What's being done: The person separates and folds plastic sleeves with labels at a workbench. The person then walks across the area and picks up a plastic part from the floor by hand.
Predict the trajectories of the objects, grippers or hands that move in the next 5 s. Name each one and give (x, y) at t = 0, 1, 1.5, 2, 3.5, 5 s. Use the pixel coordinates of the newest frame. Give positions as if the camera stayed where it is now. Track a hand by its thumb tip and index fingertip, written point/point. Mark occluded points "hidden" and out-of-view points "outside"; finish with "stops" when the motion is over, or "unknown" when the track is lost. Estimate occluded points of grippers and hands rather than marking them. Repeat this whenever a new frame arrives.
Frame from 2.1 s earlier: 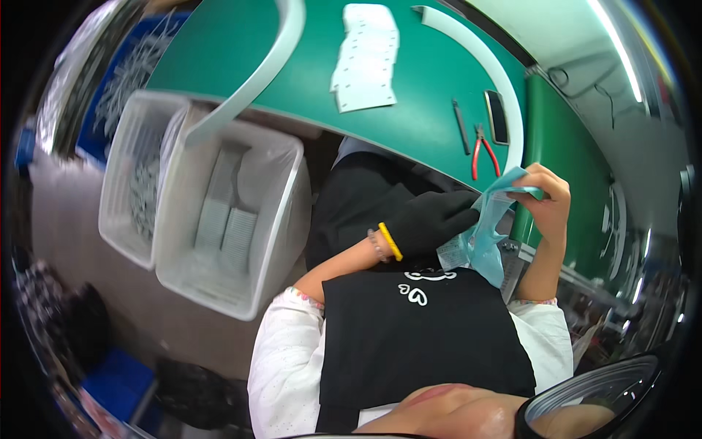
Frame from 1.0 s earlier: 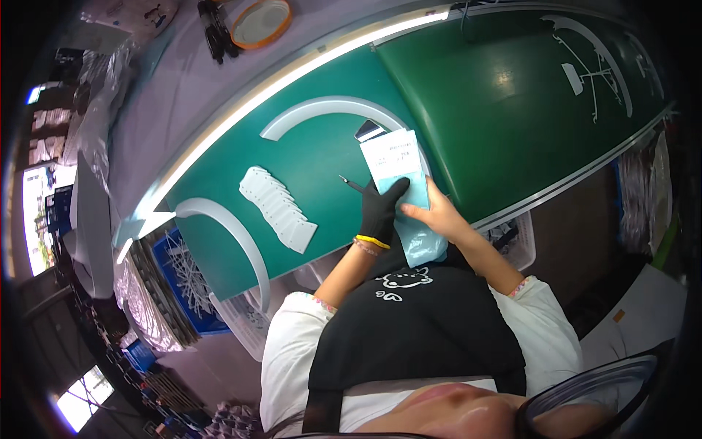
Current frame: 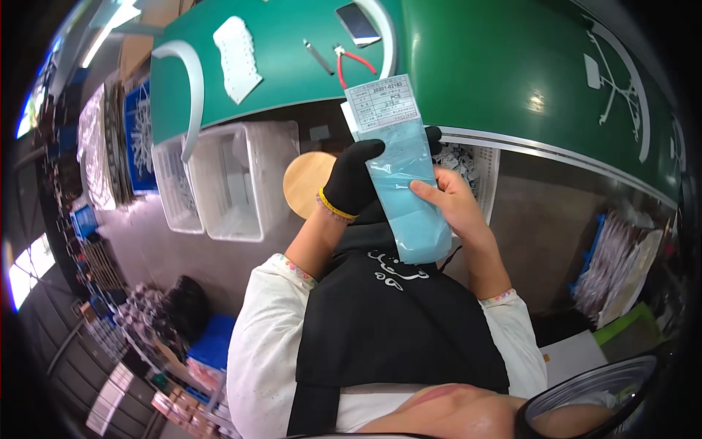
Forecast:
blue plastic sleeve with a white label: (397, 170) (294, 204) (321, 219) (323, 222) (301, 188) (427, 196)
folded blue backing sheet: hidden (308, 134) (319, 132) (321, 131) (277, 141) (452, 213)
left hand: (378, 141)/(413, 124) (288, 199)/(300, 190) (315, 205)/(324, 199) (317, 208)/(326, 202) (292, 186)/(304, 176) (409, 140)/(424, 133)
right hand: (415, 183)/(403, 179) (343, 133)/(345, 131) (332, 136)/(330, 134) (330, 139)/(330, 131) (298, 139)/(292, 139) (453, 183)/(461, 190)

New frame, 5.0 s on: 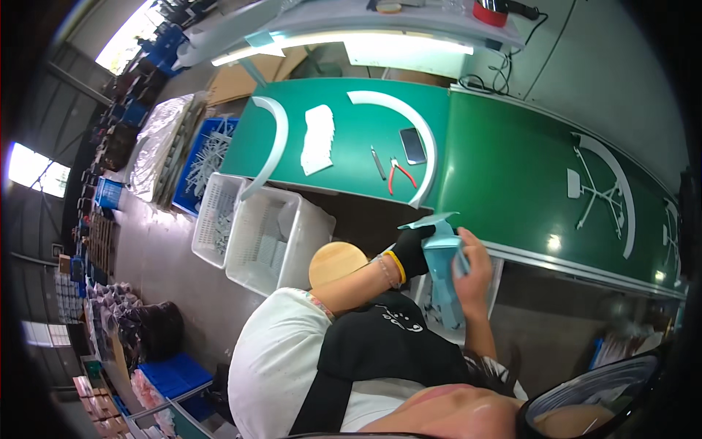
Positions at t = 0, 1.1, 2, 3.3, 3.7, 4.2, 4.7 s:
blue plastic sleeve with a white label: (441, 263) (321, 18) (392, 35) outside outside outside outside
folded blue backing sheet: (458, 261) (331, 15) (414, 4) outside hidden hidden hidden
left hand: (435, 223)/(446, 221) (341, 39)/(356, 33) outside outside outside outside outside
right hand: (461, 253)/(466, 256) (352, 72)/(356, 53) (434, 60)/(441, 53) outside outside (319, 14)/(309, 6) (322, 14)/(310, 7)

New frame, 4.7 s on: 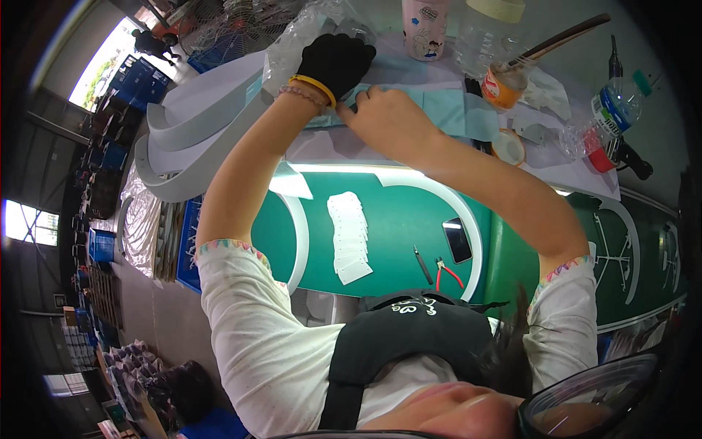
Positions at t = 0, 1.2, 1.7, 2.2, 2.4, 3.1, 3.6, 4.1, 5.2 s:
blue plastic sleeve with a white label: (441, 113) (342, 116) (335, 114) (328, 112) stops
clear plastic bag with white labels: (302, 42) (272, 82) (272, 82) (272, 82) (308, 79) (386, 78) (402, 78) (457, 51) (411, 128)
plain blue backing strip: (400, 72) (369, 46) (409, 72) (411, 89) (369, 93) (369, 93) hidden hidden hidden
wide gray curved plastic part: (208, 156) (208, 156) (208, 156) (208, 156) (208, 156) (208, 156) (208, 156) (208, 156) (182, 109)
left hand: (355, 65)/(364, 53) (337, 71)/(354, 62) (363, 94)/(367, 82) (363, 100)/(360, 77) (290, 63)/(250, 53) (436, 125)/(435, 100) (344, 84)/(337, 58) (357, 57)/(344, 28) (192, 136)/(176, 98)
right hand: (369, 121)/(344, 103) (374, 119)/(343, 110) (389, 121)/(386, 101) (429, 118)/(430, 90) (420, 85)/(423, 59) (404, 55)/(402, 57) (426, 35)/outside (488, 1)/outside (348, 75)/(367, 57)

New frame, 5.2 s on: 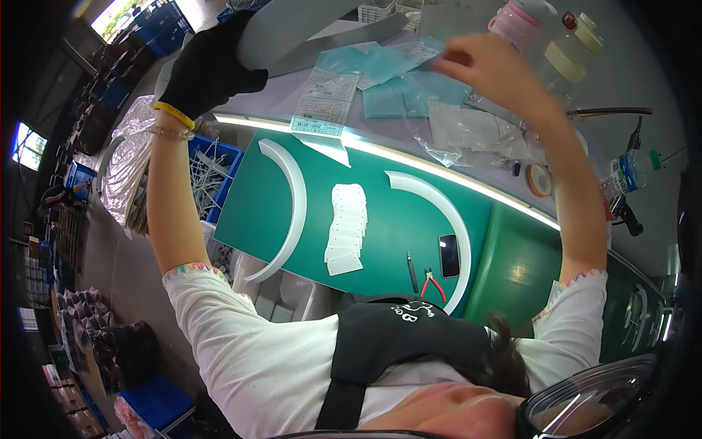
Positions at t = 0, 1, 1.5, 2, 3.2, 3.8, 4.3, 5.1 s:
long strip of printed labels on blue backing: (327, 101) (407, 95) (422, 105) (476, 111) (383, 90) (432, 118) (547, 188) (269, 83)
wide gray curved plastic part: (280, 27) (322, 37) (347, 52) (236, 107) stops
left hand: (256, 67)/(256, 22) (297, 74)/(296, 33) (328, 81)/(328, 38) (342, 19)/(374, 14) (316, 35)/(323, 28) outside outside (190, 55)/(190, 44)
right hand: (438, 72)/(453, 63) (465, 46)/(438, 37) (477, 63)/(455, 47) (511, 29)/(493, 7) (523, 11)/outside outside outside (442, 154)/(425, 121)

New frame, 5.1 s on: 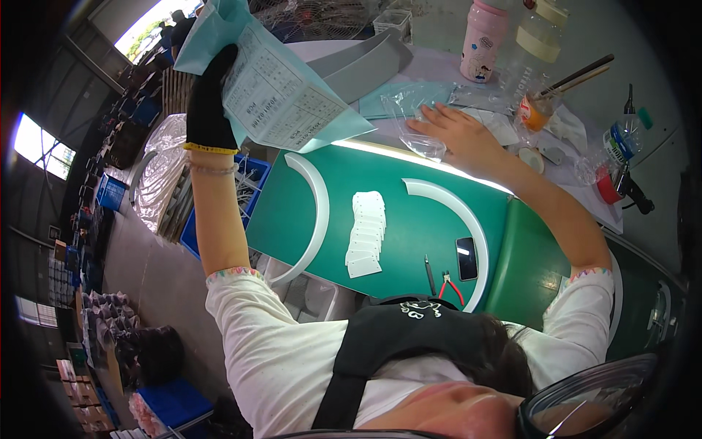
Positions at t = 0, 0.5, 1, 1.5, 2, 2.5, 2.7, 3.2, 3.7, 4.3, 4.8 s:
clear plastic bag with white labels: (450, 115) (514, 56) (525, 38) (441, 106) (443, 122) (443, 122) (443, 122) (443, 122) hidden hidden hidden
long strip of printed labels on blue backing: (274, 93) (365, 92) (459, 121) (466, 164) (466, 164) (466, 164) (466, 164) (466, 164) hidden hidden hidden
left hand: (217, 75)/(216, 67) (325, 40)/(330, 31) (435, 71)/(427, 66) (383, 50)/(394, 34) (366, 249)/(367, 242) (383, 294)/(383, 291) (393, 293)/(395, 289) (445, 320)/(452, 319) (443, 436)/(447, 437) outside outside
right hand: (436, 148)/(416, 118) (529, 36)/(520, 28) (515, 27)/(521, 9) (417, 146)/(409, 107) (449, 264)/(447, 256) (442, 317)/(439, 306) (438, 326)/(439, 315) (418, 400)/(418, 398) (354, 415)/(354, 412) (319, 395)/(320, 394) (314, 407)/(315, 403)

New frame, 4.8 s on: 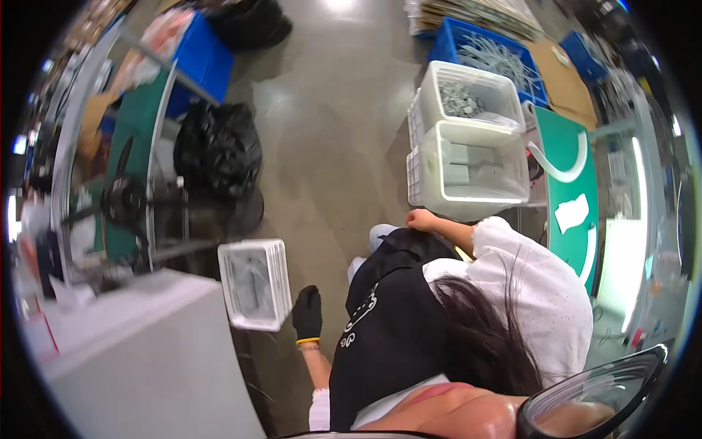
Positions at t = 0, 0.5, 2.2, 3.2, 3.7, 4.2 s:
left hand: (317, 292)/(315, 286) (298, 129)/(299, 133) outside outside outside (582, 40)/(581, 43)
right hand: (409, 225)/(409, 224) (434, 190)/(435, 191) (433, 25)/(435, 29) (518, 37)/(516, 38) (507, 66)/(506, 67) (551, 71)/(549, 71)

